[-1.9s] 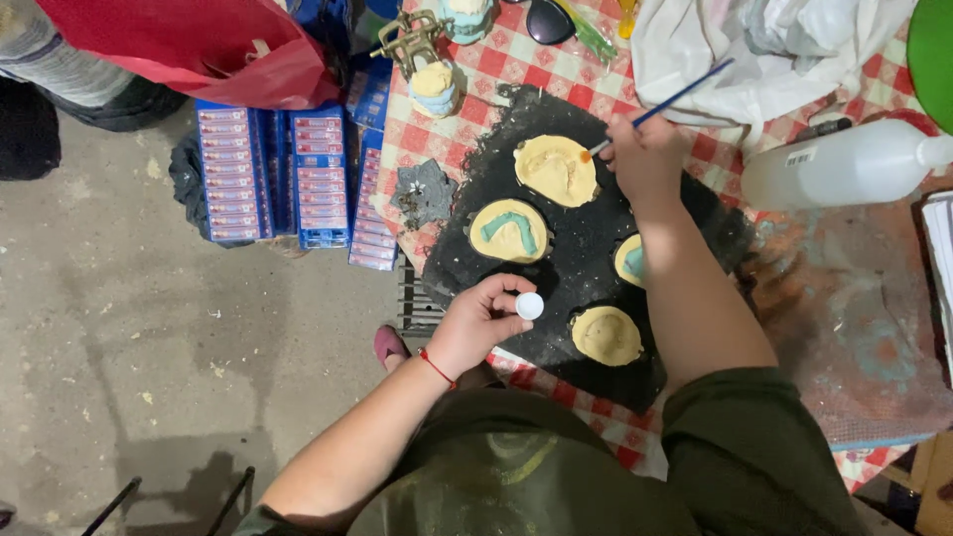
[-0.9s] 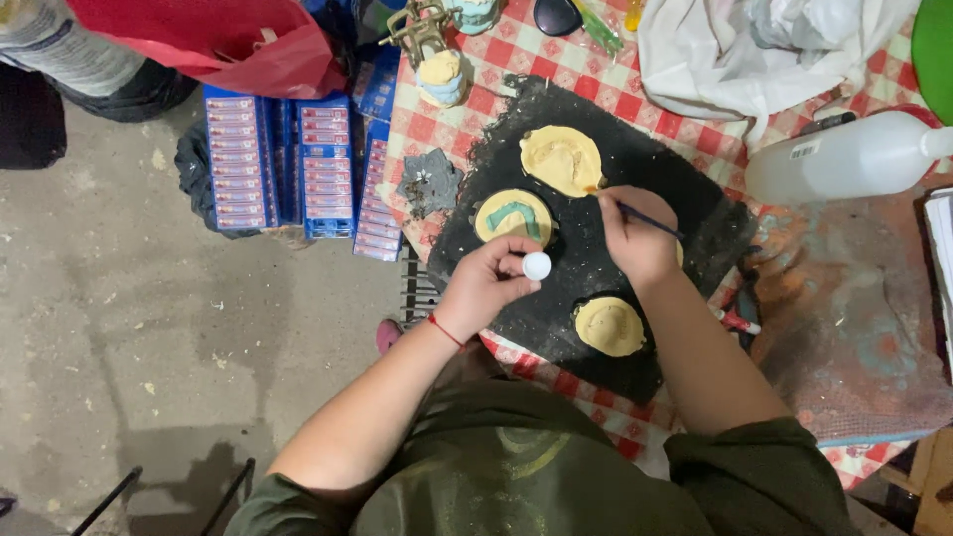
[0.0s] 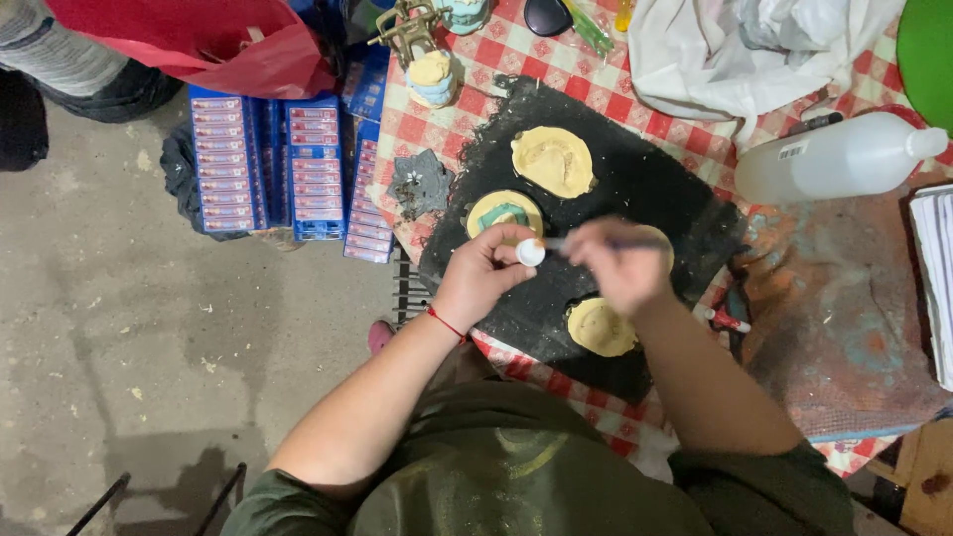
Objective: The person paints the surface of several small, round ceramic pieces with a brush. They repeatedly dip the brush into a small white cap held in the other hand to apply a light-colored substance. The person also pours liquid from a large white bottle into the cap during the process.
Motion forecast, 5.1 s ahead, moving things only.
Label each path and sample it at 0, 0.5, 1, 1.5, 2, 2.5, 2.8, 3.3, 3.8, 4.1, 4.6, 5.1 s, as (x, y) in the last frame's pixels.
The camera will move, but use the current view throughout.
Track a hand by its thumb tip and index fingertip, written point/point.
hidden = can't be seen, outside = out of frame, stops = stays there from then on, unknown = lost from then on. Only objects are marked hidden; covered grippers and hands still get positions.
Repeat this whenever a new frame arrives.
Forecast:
blue-handled paintbrush: (603, 243) (609, 164) (589, 184) (587, 168) (602, 167) (614, 187) (623, 180) (639, 247) (621, 305) (621, 254) (594, 152) (579, 142)
small white bottle cap: (530, 252) (523, 273) (526, 283) (524, 285) (527, 290) (529, 291) (532, 291) (529, 264) (535, 267) (526, 260) (517, 268) (518, 271)
left hand: (535, 273)/(533, 239) (524, 294)/(523, 258) (529, 304)/(530, 266) (526, 306)/(527, 270) (529, 311)/(531, 275) (531, 312)/(533, 276) (533, 313)/(535, 277) (532, 285)/(532, 249) (538, 285)/(542, 251) (530, 280)/(531, 245) (518, 290)/(518, 252) (522, 295)/(522, 257)
right hand: (575, 237)/(572, 254) (576, 153)/(575, 164) (557, 178)/(562, 187) (548, 167)/(547, 168) (574, 164)/(577, 174) (576, 182)/(575, 190) (594, 176)/(593, 187) (594, 236)/(581, 239) (569, 284)/(561, 284) (581, 256)/(580, 256) (572, 165)/(583, 163) (565, 159)/(579, 158)

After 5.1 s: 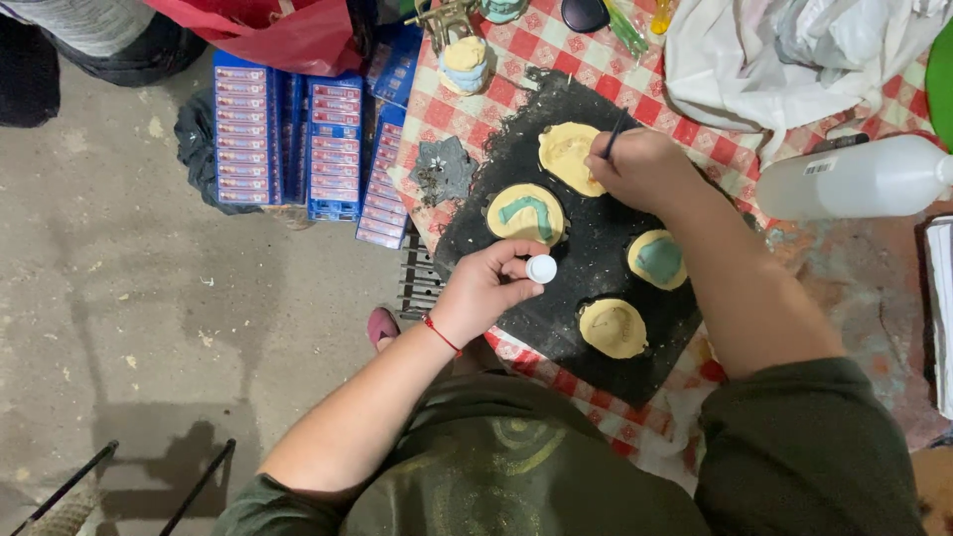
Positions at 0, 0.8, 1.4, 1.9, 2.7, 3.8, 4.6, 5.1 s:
blue-handled paintbrush: (609, 144) (598, 125) (598, 123) (697, 201) (666, 262) (626, 156) (623, 181) (638, 142)
small white bottle cap: (541, 268) (540, 271) (539, 272) (545, 253) (553, 252) (545, 260) (546, 267) (546, 268)
left hand: (542, 292)/(545, 254) (541, 294)/(546, 256) (539, 295)/(544, 258) (549, 276)/(550, 237) (560, 276)/(560, 238) (550, 282)/(548, 242) (548, 289)/(548, 250) (548, 290)/(546, 251)
right hand: (593, 161)/(606, 161) (594, 138)/(617, 150) (589, 124)/(615, 138) (623, 201)/(615, 189) (595, 254)/(583, 261) (594, 147)/(590, 150) (597, 158)/(594, 162) (603, 136)/(598, 142)

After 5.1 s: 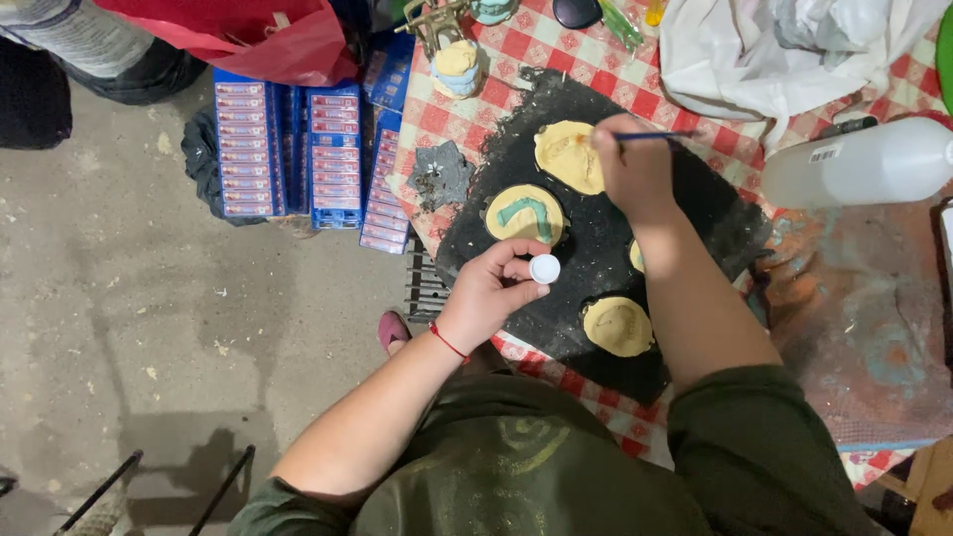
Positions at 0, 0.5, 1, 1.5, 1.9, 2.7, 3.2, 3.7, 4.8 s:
blue-handled paintbrush: (634, 136) (627, 119) (629, 134) (645, 286) (633, 280) (652, 152) (579, 102) (555, 110) (584, 98)
small white bottle cap: (545, 268) (543, 266) (545, 260) (547, 251) (547, 255) (524, 258) stops
left hand: (548, 290)/(545, 251) (548, 289)/(547, 249) (549, 283)/(548, 242) (554, 273)/(552, 232) (552, 273)/(554, 238) (535, 278)/(527, 248) stops
right hand: (598, 131)/(594, 137) (599, 128)/(598, 136) (594, 136)/(596, 145) (581, 265)/(562, 260) (566, 265)/(561, 275) (617, 141)/(608, 154) (565, 128)/(569, 132) (548, 140)/(554, 143) (570, 120)/(578, 127)

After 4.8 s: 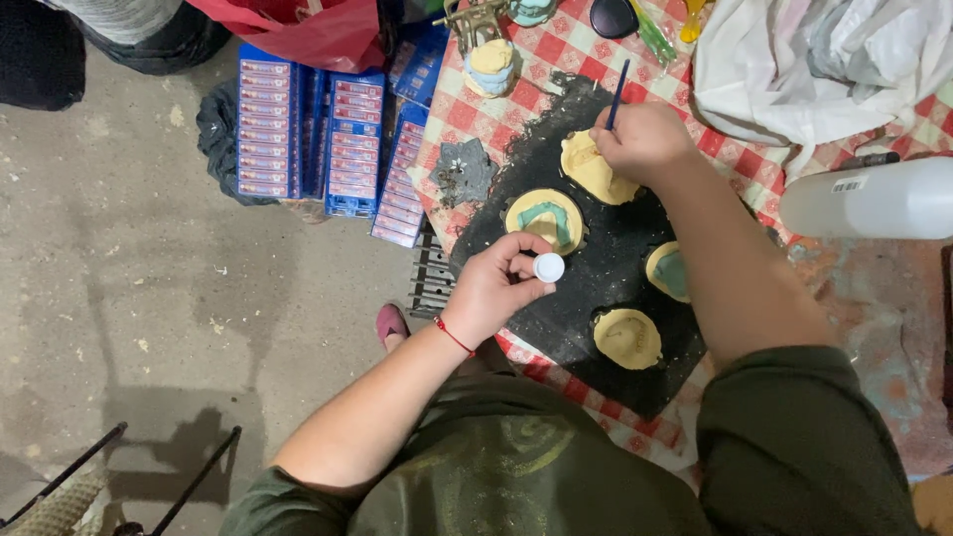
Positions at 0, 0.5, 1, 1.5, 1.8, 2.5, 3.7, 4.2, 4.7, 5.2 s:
blue-handled paintbrush: (614, 109) (630, 139) (635, 147) (654, 143) (639, 101) (707, 110) (895, 253) outside outside outside
small white bottle cap: (548, 266) (548, 270) (550, 271) (551, 273) (555, 275) (555, 275) (630, 289) (714, 393) (703, 488) (699, 506)
large white plastic bottle: (874, 201) (874, 201) (874, 201) (874, 201) (874, 201) (874, 201) (908, 216) outside outside outside
left hand: (553, 290)/(549, 257) (554, 292)/(550, 258) (556, 294)/(552, 261) (556, 295)/(553, 262) (559, 298)/(556, 264) (559, 297)/(555, 262) (628, 322)/(632, 266) (696, 427)/(735, 375) (673, 511)/(735, 473) (674, 529)/(733, 495)
right hand: (597, 130)/(604, 137) (594, 136)/(591, 139) (590, 140)/(590, 143) (607, 133)/(604, 141) (596, 119)/(591, 126) (661, 113)/(660, 124) (851, 197)/outside (786, 382)/outside outside/(898, 534) outside

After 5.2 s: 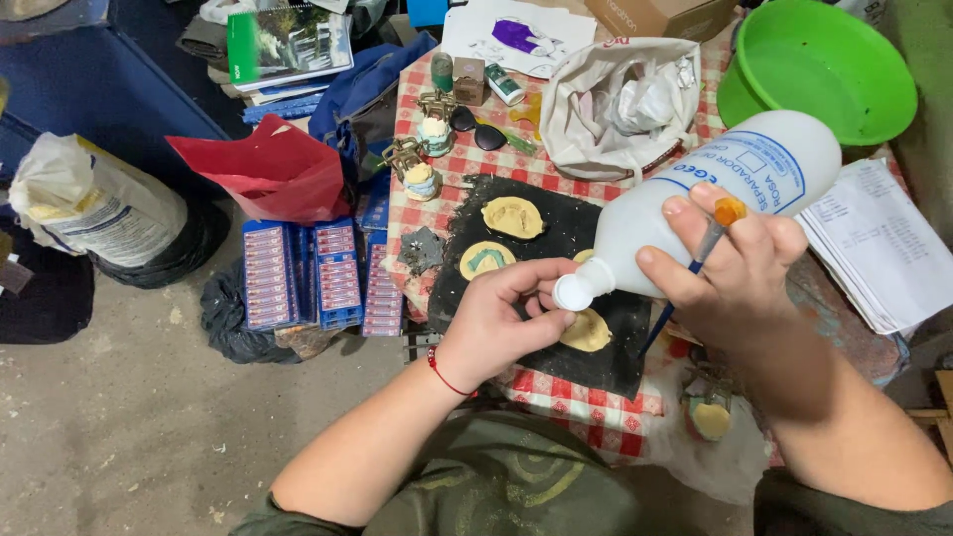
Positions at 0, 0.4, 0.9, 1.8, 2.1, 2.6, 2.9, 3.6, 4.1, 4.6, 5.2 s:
blue-handled paintbrush: (691, 271) (696, 272) (705, 255) (722, 189) (710, 197) (617, 259) (568, 261) (572, 205) (550, 212) (559, 219) (553, 204)
small white bottle cap: (573, 292) (577, 291) (588, 282) (495, 298) (486, 285) (496, 263) (513, 252) (512, 257) (522, 269) stops
large white plastic bottle: (712, 198) (719, 194) (679, 225) (694, 179) (688, 183) stops
left hand: (570, 315)/(583, 275) (575, 317)/(587, 272) (587, 308)/(596, 262) (503, 318)/(493, 286) (494, 302)/(485, 274) (505, 276)/(495, 250) (521, 264)/(513, 240) (517, 268)/(512, 246) (529, 281)/(524, 257) stops
right hand: (665, 250)/(645, 252) (666, 247)/(650, 252) (622, 264)/(672, 235) (685, 180)/(738, 160) (673, 188)/(730, 166) (584, 251)/(582, 240) (541, 246)/(531, 244) (548, 200)/(542, 199) (530, 207)/(529, 209) (535, 216)/(536, 221) (535, 202)/(534, 207)

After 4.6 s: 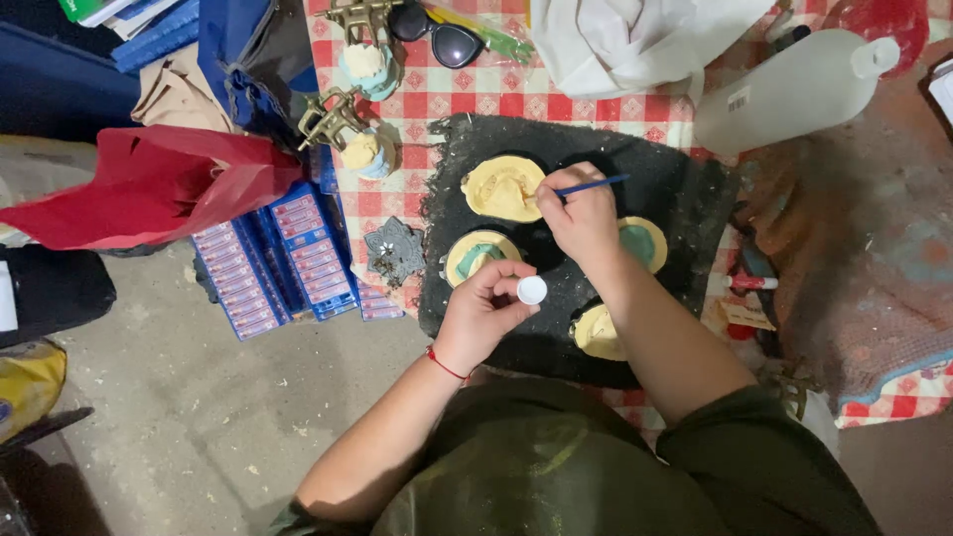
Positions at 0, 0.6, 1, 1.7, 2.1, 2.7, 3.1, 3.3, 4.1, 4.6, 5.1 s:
blue-handled paintbrush: (576, 188) (566, 159) (571, 168) (541, 156) (541, 169) (576, 199) (527, 177) (525, 158) (558, 172) (615, 252) (590, 279)
small white bottle cap: (532, 289) (532, 291) (534, 294) (531, 295) (527, 295) (532, 294) (525, 297) (523, 298) (519, 298) (507, 282) (495, 273)
left hand: (541, 307)/(532, 272) (540, 310)/(533, 274) (540, 311)/(535, 276) (536, 314)/(530, 279) (534, 313)/(526, 278) (537, 314)/(530, 279) (531, 316)/(525, 281) (530, 316)/(522, 281) (528, 318)/(520, 282) (519, 300)/(505, 265) (515, 289)/(495, 254)
right hand: (541, 188)/(542, 194) (539, 160)/(538, 166) (539, 170)/(538, 180) (527, 170)/(543, 178) (526, 184)/(540, 185) (549, 195)/(544, 188) (519, 196)/(544, 196) (520, 178)/(542, 177) (541, 177)/(535, 171) (572, 243)/(560, 244) (555, 277)/(548, 279)

